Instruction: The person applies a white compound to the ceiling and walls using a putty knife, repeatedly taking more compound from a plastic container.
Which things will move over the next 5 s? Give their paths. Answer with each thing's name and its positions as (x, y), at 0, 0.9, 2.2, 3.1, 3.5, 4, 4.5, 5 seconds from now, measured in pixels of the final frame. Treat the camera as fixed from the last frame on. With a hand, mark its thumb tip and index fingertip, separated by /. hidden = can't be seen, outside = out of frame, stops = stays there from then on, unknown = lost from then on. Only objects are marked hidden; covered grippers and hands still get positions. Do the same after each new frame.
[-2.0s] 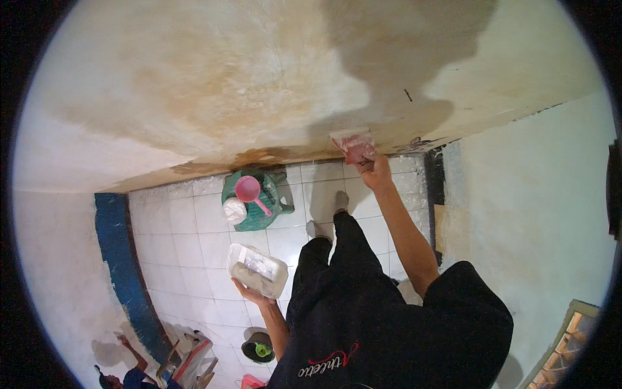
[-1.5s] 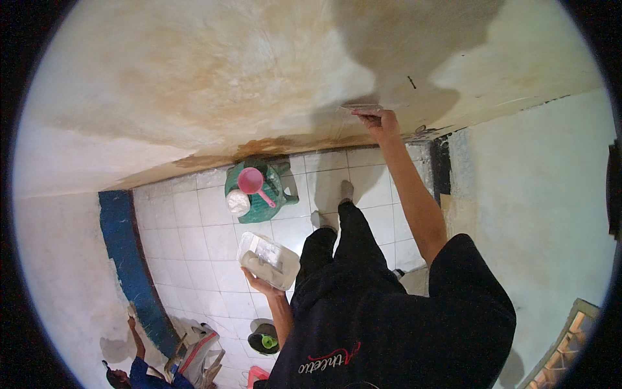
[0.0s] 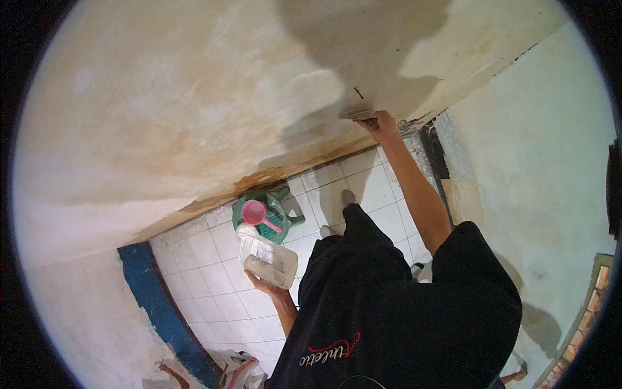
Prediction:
pink plastic putty knife: (360, 116) (399, 131) (411, 84) (424, 94) (384, 106) (393, 126) (379, 109) (406, 89)
clear plastic container of white compound: (268, 262) (263, 253) hidden (261, 251) (259, 245) (263, 250) stops
right hand: (371, 112)/(363, 107) (411, 130)/(402, 127) (428, 79)/(414, 78) (433, 102)/(428, 96) (395, 105)/(391, 106) (401, 120)/(392, 118) (390, 108)/(381, 105) (422, 95)/(408, 91)

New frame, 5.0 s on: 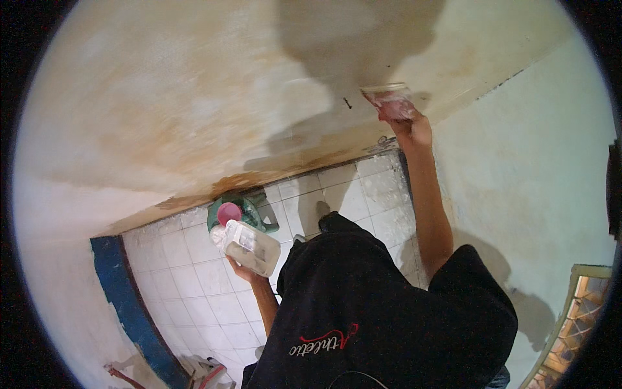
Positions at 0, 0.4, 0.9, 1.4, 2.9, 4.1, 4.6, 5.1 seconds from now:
pink plastic putty knife: (391, 102) (328, 143) (316, 93) (348, 53) (293, 146) (314, 128) (318, 154) (316, 124)
clear plastic container of white compound: (252, 248) (251, 252) (250, 252) (249, 251) (247, 262) stops
left hand: (227, 257)/(235, 238) (227, 261)/(233, 245) (229, 262)/(235, 245) (228, 261)/(234, 245) (226, 271)/(232, 255) stops
right hand: (405, 108)/(393, 104) (335, 136)/(328, 140) (330, 87)/(322, 85) (358, 65)/(350, 54) (296, 140)/(290, 139) (330, 119)/(325, 118) (325, 146)/(319, 143) (326, 123)/(322, 122)

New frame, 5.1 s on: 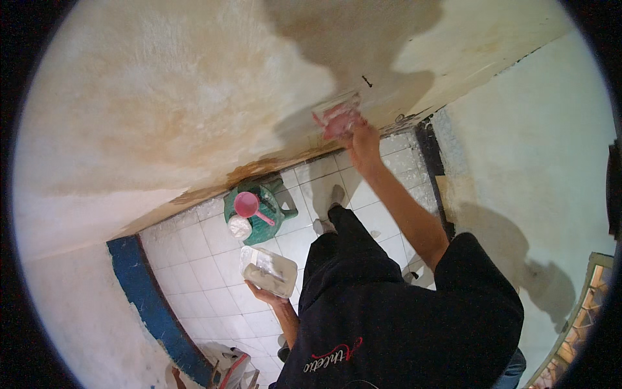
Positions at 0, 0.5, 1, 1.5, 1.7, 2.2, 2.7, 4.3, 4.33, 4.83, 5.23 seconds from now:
pink plastic putty knife: (339, 119) (332, 128) (326, 91) (317, 141) (310, 123) (307, 79) (355, 145) (348, 110) (348, 122) (307, 128) (319, 90)
clear plastic container of white compound: (268, 271) (267, 272) (272, 268) (271, 279) (271, 276) (268, 264) (266, 278) (272, 266) (273, 266) (274, 278) (272, 257)
left hand: (246, 281)/(254, 264) (244, 283)/(252, 266) (249, 282)/(256, 262) (250, 291)/(255, 272) (250, 289)/(255, 270) (246, 276)/(253, 258) (243, 285)/(252, 269) (247, 275)/(258, 256) (247, 275)/(258, 257) (249, 284)/(258, 266) (247, 269)/(254, 249)
right hand: (351, 117)/(346, 116) (335, 126)/(332, 123) (336, 91)/(329, 86) (323, 136)/(315, 135) (313, 124)/(310, 122) (331, 77)/(314, 71) (362, 141)/(354, 142) (364, 119)/(354, 115) (363, 126)/(353, 120) (319, 120)/(313, 119) (343, 88)/(327, 84)

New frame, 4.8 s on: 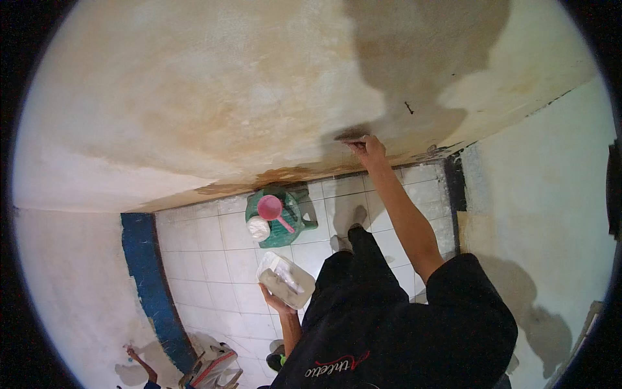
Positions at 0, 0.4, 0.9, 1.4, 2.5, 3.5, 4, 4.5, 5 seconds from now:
pink plastic putty knife: (352, 140) (379, 107) (347, 160) (341, 116) (480, 135) (561, 124) (477, 77) (393, 100) (481, 134)
clear plastic container of white compound: (286, 280) (288, 259) (281, 275) (284, 274) (280, 255) (273, 266) (275, 268) (271, 266) (273, 273)
left hand: (259, 280)/(272, 264) (261, 265)/(273, 247) (257, 282)/(267, 264) (260, 282)/(270, 264) (255, 265)/(264, 249) (252, 271)/(261, 254) (251, 275)/(259, 257) (249, 274)/(257, 256) (251, 280)/(260, 264)
right hand: (365, 134)/(360, 132) (403, 110)/(388, 103) (352, 152)/(344, 151) (356, 108)/(349, 103) (503, 126)/(497, 122) (570, 146)/(558, 127) (486, 92)/(475, 78) (396, 112)/(394, 96) (491, 159)/(485, 147)

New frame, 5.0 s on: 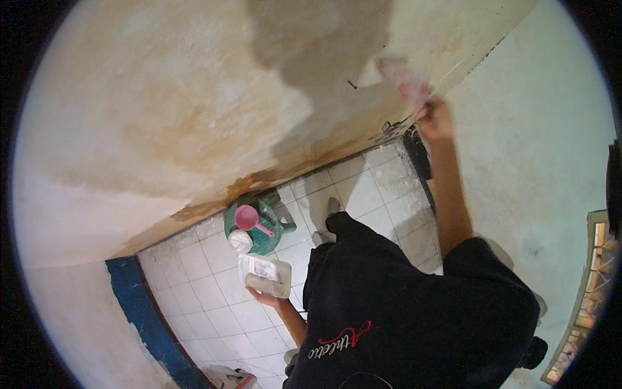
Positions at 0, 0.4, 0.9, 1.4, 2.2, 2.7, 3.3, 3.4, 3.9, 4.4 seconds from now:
pink plastic putty knife: (405, 81) (359, 111) (439, 80) (461, 63) (297, 252) (269, 252) (263, 251) (268, 244) (274, 199) (227, 222)
clear plastic container of white compound: (265, 275) (259, 274) (264, 271) (262, 265) (289, 237) (279, 235) (280, 225) (281, 231) stops
left hand: (247, 287)/(251, 271) (241, 286)/(246, 269) (243, 282)/(250, 265) (242, 275)/(250, 255) (253, 249)/(265, 218) (250, 253)/(260, 223) (252, 251)/(262, 221) (250, 249)/(261, 218) (255, 237)/(256, 217) (242, 232)/(248, 211)
right hand: (422, 97)/(414, 90) (373, 103)/(365, 103) (451, 86)/(440, 82) (478, 63)/(466, 57) (309, 252)/(302, 237) (278, 253)/(271, 240) (277, 250)/(265, 240) (279, 241)/(271, 229) (276, 197)/(272, 184) (248, 231)/(239, 217)

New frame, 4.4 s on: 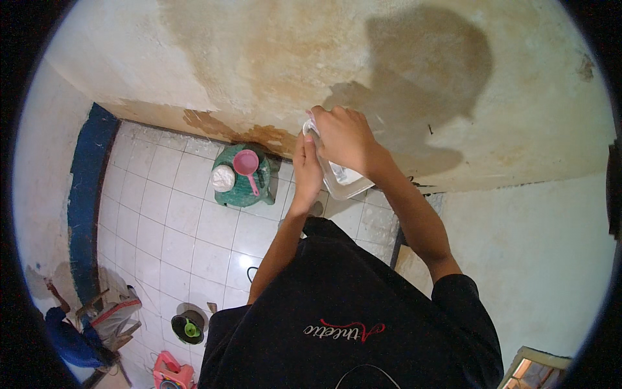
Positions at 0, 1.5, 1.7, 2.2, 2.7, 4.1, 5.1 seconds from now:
pink plastic putty knife: (313, 117) (319, 133) (348, 120) (325, 136) (350, 139) (353, 128) (342, 144)
clear plastic container of white compound: (338, 163) (337, 144) (334, 148) (337, 149) (342, 151) (342, 153) (336, 144)
left hand: (308, 136)/(317, 128) (304, 146)/(310, 130) (306, 148)/(309, 131) (309, 148)/(309, 130) (315, 152)/(312, 132) (316, 154)/(318, 136) (305, 148)/(315, 130)
right hand: (323, 136)/(325, 121) (331, 141)/(326, 125) (339, 130)/(344, 112) (339, 138)/(335, 125) (359, 127)/(356, 116) (355, 133)/(356, 121) (353, 143)/(352, 131)

